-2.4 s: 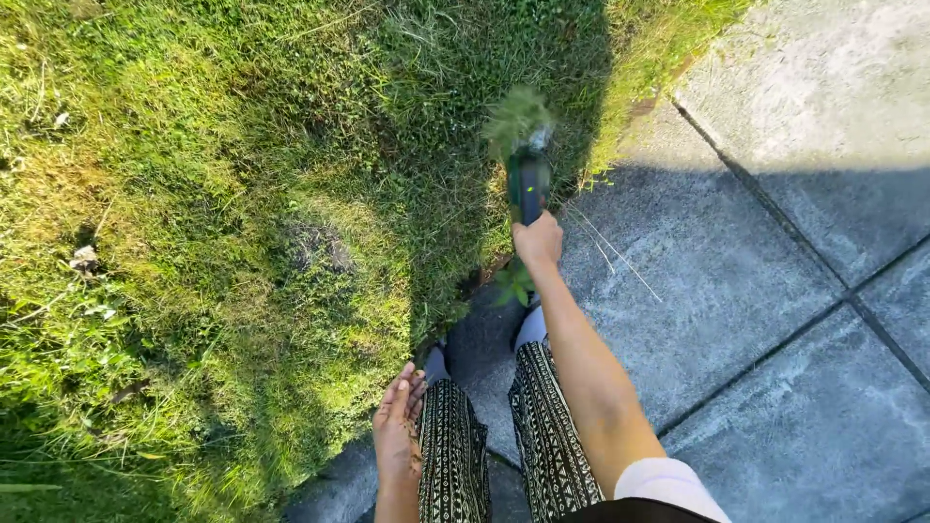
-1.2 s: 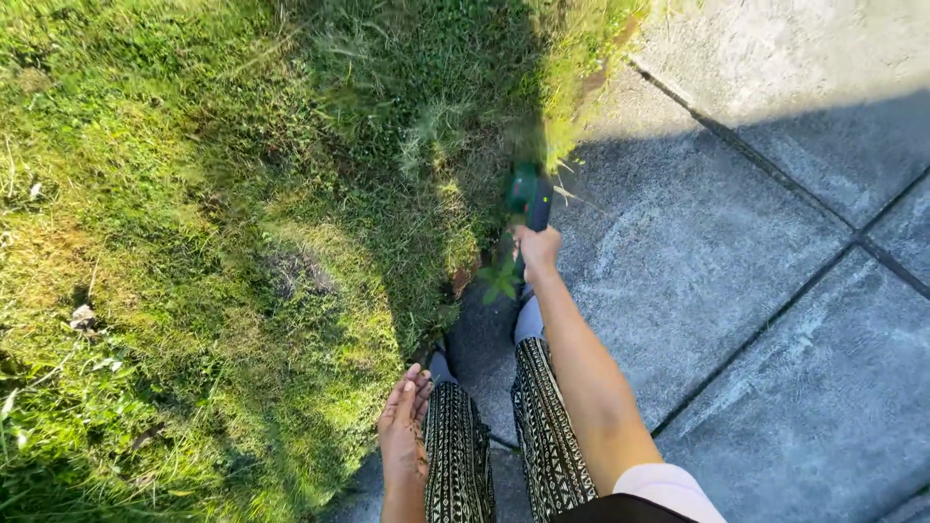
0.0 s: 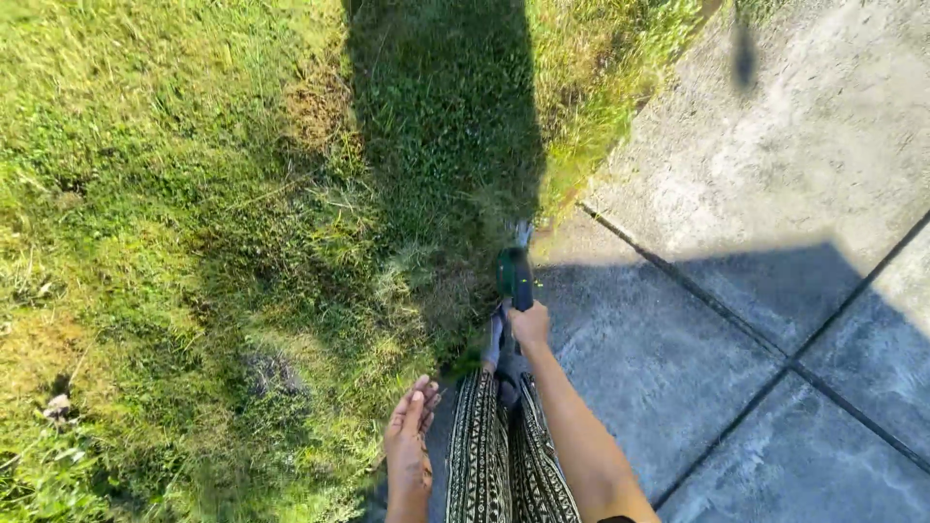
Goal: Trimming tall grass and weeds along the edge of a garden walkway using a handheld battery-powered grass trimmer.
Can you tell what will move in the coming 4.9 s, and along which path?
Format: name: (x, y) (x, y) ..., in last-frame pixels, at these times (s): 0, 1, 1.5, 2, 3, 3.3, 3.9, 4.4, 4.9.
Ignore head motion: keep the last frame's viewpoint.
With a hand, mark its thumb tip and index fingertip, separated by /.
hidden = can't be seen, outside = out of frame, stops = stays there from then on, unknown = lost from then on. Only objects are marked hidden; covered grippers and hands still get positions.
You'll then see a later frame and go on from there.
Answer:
green and black handheld grass trimmer: (517, 276) (582, 164) (537, 235) (551, 267) (566, 206) (577, 182) (586, 150) (607, 141) (622, 194)
left hand: (417, 391)/(423, 377) (413, 389)/(418, 375) (439, 366)/(445, 354) (441, 370)/(446, 359) (456, 356)/(461, 345) (471, 351)/(474, 340) (519, 317)/(519, 306) (532, 281)/(532, 275) (534, 240)/(535, 234)
right hand: (510, 307)/(515, 307) (565, 203)/(573, 212) (535, 269)/(544, 269) (538, 301)/(543, 305) (554, 235)/(557, 241) (564, 211)/(575, 218) (580, 184)/(592, 182) (605, 174)/(614, 175) (615, 223)/(621, 224)

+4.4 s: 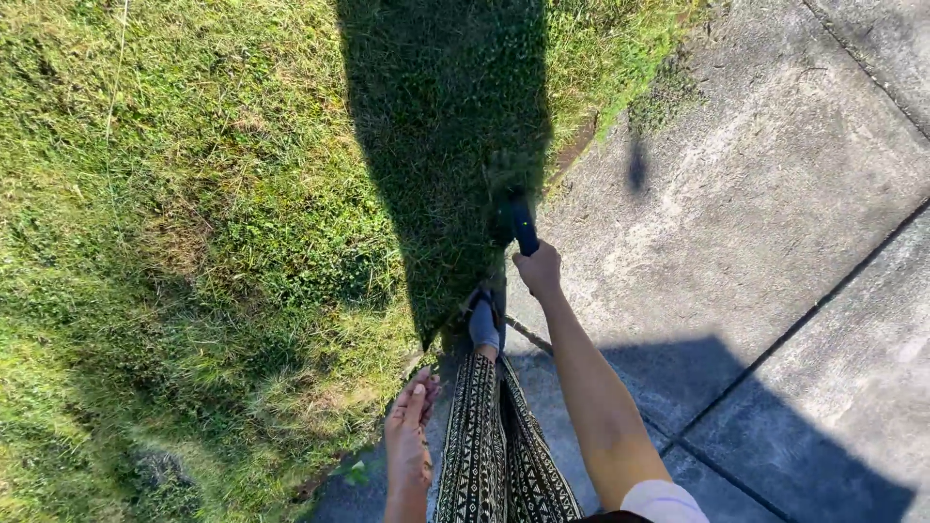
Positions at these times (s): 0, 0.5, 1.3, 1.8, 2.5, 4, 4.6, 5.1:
green and black handheld grass trimmer: (519, 221) (529, 276) (559, 202) (567, 206) (553, 253) (544, 141) (563, 83) (552, 216)
left hand: (417, 386)/(424, 373) (417, 351)/(423, 338) (455, 346)/(460, 334) (457, 356)/(459, 344) (456, 355)/(459, 343) (460, 351)/(463, 338) (460, 358)/(461, 345) (455, 340)/(460, 328)
right hand: (515, 255)/(526, 254) (519, 306)/(525, 307) (565, 246)/(578, 232) (579, 245)/(588, 227) (582, 285)/(585, 260) (540, 193)/(551, 195) (550, 133)/(555, 135) (535, 251)/(545, 251)

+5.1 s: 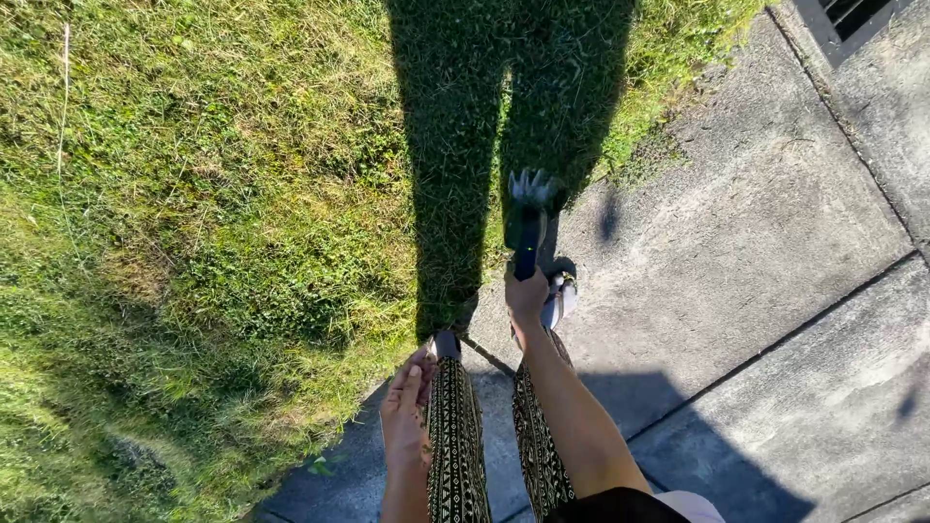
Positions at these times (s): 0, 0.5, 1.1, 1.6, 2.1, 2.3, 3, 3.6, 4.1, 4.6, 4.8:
green and black handheld grass trimmer: (527, 237) (530, 210) (581, 177) (551, 215) (554, 208) (553, 182) (590, 141) (668, 89) (611, 166) (657, 117) (561, 219)
left hand: (414, 368)/(421, 354) (416, 367)/(423, 352) (417, 371)/(422, 357) (421, 367)/(426, 352) (480, 342)/(485, 329) (469, 325)/(472, 313) (458, 302)/(463, 291) (454, 300)/(456, 288) (467, 290)/(472, 279) stops
right hand: (507, 270)/(516, 271) (510, 248)/(519, 248) (553, 216)/(557, 218) (533, 250)/(538, 253) (539, 240)/(543, 243) (536, 214)/(540, 214) (563, 182)/(568, 183) (629, 132)/(634, 130) (585, 206)/(589, 207) (624, 173)/(629, 173) (566, 267)/(578, 253)

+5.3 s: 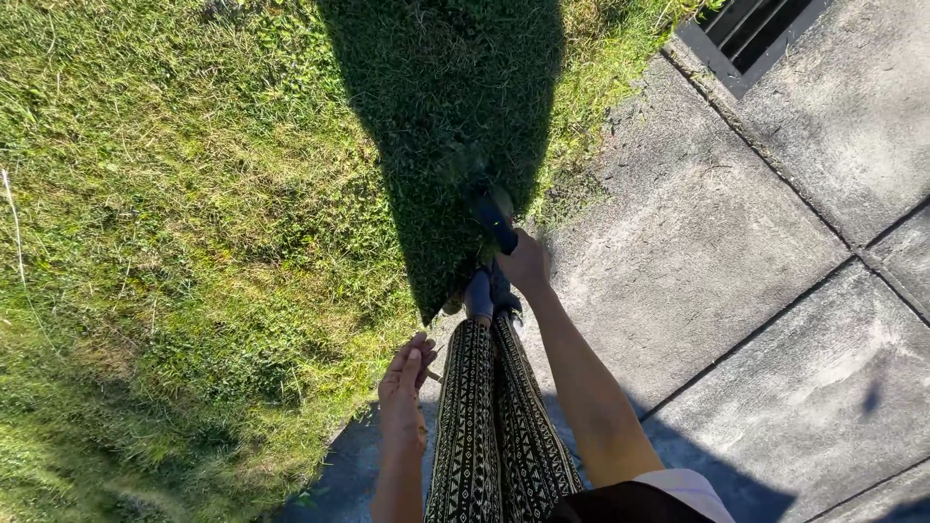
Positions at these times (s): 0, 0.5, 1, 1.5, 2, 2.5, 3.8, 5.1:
green and black handheld grass trimmer: (491, 212) (535, 183) (542, 198) (544, 196) (568, 182) (575, 137) (584, 143) (616, 48)
left hand: (414, 353)/(422, 339) (409, 354)/(416, 340) (408, 320)/(415, 306) (431, 313)/(436, 300) (457, 309)/(463, 295) (454, 304)/(457, 290) (475, 271)/(478, 259) (485, 201)/(490, 191)
right hand: (495, 250)/(509, 237) (527, 228)/(537, 221) (527, 239)/(533, 241) (527, 232)/(534, 234) (548, 219)/(559, 207) (552, 180)/(562, 178) (561, 173)/(566, 174) (585, 95)/(591, 100)

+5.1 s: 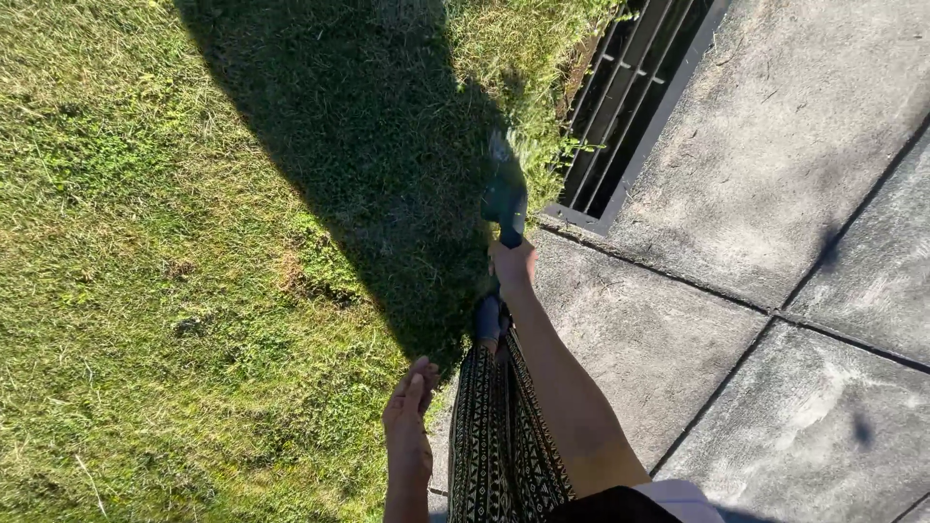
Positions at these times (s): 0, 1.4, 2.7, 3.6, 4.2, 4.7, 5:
green and black handheld grass trimmer: (507, 203) (538, 185) (507, 218) (558, 102) (553, 150) (566, 142) (584, 56)
left hand: (417, 378)/(423, 362) (432, 356)/(436, 342) (450, 344)/(455, 332) (503, 304)/(505, 289) (490, 273)/(494, 262) (488, 271)/(492, 260) (485, 269)/(487, 256)
right hand: (493, 244)/(498, 247) (527, 224)/(529, 229) (499, 258)/(503, 258) (544, 145)/(549, 150) (542, 182)/(546, 188) (566, 181)/(573, 175) (566, 100)/(569, 99)

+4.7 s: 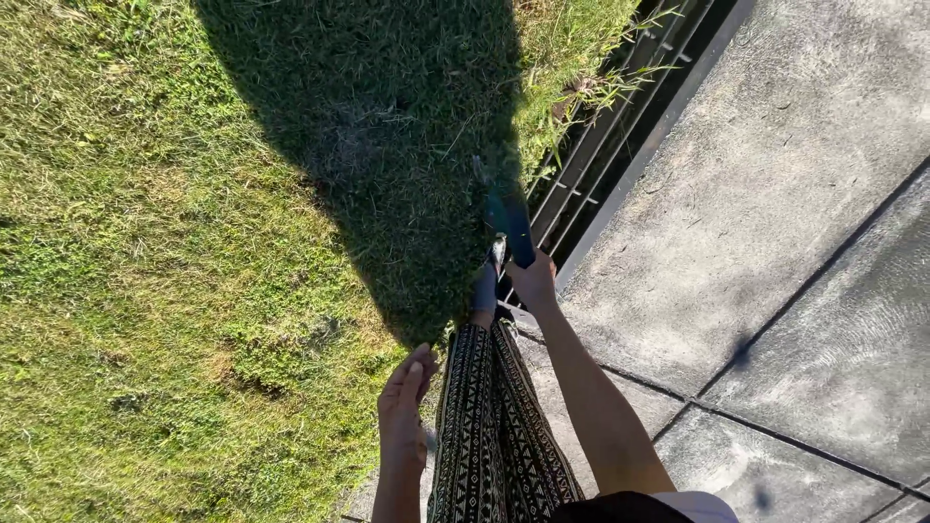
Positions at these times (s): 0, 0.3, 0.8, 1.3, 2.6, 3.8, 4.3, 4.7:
green and black handheld grass trimmer: (513, 227) (533, 154) (522, 210) (580, 126) (574, 105) (569, 106) (592, 101) (577, 84)
left hand: (416, 367)/(424, 350) (412, 365)/(418, 348) (406, 324)/(415, 307) (433, 327)/(439, 311) (481, 320)/(484, 304) (511, 236)/(514, 224) (510, 206)/(514, 195) (512, 202)/(515, 191)
right hand: (510, 264)/(517, 259) (512, 193)/(516, 191) (510, 247)/(513, 246) (561, 171)/(566, 170) (561, 150)/(569, 152) (563, 147)/(570, 137) (583, 135)/(590, 128) (568, 125)/(578, 121)

